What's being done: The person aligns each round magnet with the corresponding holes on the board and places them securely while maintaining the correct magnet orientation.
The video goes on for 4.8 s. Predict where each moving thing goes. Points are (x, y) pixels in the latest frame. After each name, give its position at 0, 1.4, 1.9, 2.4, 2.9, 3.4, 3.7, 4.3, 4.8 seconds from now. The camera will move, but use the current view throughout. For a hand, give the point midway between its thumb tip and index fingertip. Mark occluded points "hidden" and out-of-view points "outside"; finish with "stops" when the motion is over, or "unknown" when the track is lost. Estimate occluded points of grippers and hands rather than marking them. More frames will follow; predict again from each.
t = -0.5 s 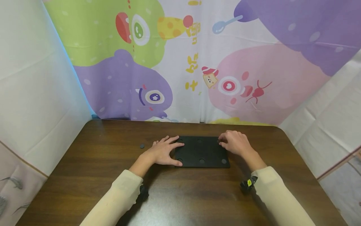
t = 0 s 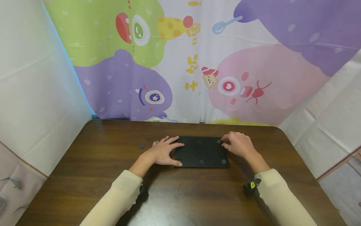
right hand: (218, 141) (227, 144) (230, 143) (236, 143) (242, 145) (246, 147) (248, 147) (248, 148) (247, 152)

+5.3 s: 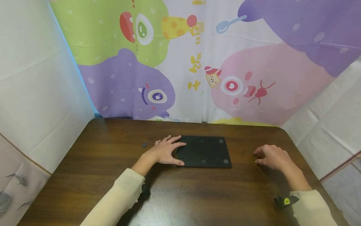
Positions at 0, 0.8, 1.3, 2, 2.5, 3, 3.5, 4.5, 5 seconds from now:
small round dark magnet: (261, 159) (261, 159) (261, 159) (260, 159) (258, 158) (257, 158) (255, 155) (246, 152) (242, 150)
right hand: (250, 157) (253, 158) (254, 158) (254, 158) (252, 159) (251, 158) (250, 155) (241, 152) (236, 150)

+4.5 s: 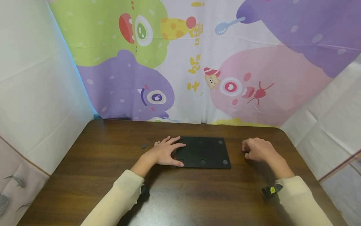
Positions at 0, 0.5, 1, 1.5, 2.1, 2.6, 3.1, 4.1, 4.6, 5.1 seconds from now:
small round dark magnet: (245, 153) (241, 150) (236, 149) (231, 148) (226, 147) (223, 146) (220, 145) (212, 143) (207, 142) (202, 140)
right hand: (240, 152) (235, 150) (231, 148) (226, 147) (221, 147) (219, 146) (215, 145) (208, 142) (203, 141) (198, 140)

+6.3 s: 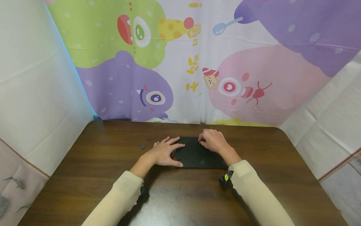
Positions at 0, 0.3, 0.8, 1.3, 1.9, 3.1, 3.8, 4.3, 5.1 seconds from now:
left hand: (183, 153) (182, 153) (182, 152) (182, 152) (182, 152) (179, 144) (171, 144) (166, 143) (160, 147)
right hand: (197, 141) (197, 141) (197, 141) (197, 141) (197, 145) (205, 150) (211, 152) stops

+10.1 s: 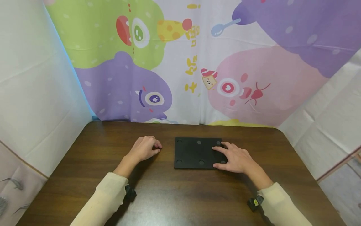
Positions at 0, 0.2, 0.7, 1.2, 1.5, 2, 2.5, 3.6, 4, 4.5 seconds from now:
small round dark magnet: (159, 148) (158, 149) (159, 149) (159, 148) (160, 147) (161, 147) (164, 148) (171, 149) (174, 150) (178, 152)
left hand: (160, 148) (160, 148) (160, 149) (160, 148) (161, 147) (162, 146) (164, 147) (171, 148) (174, 149) (177, 151)

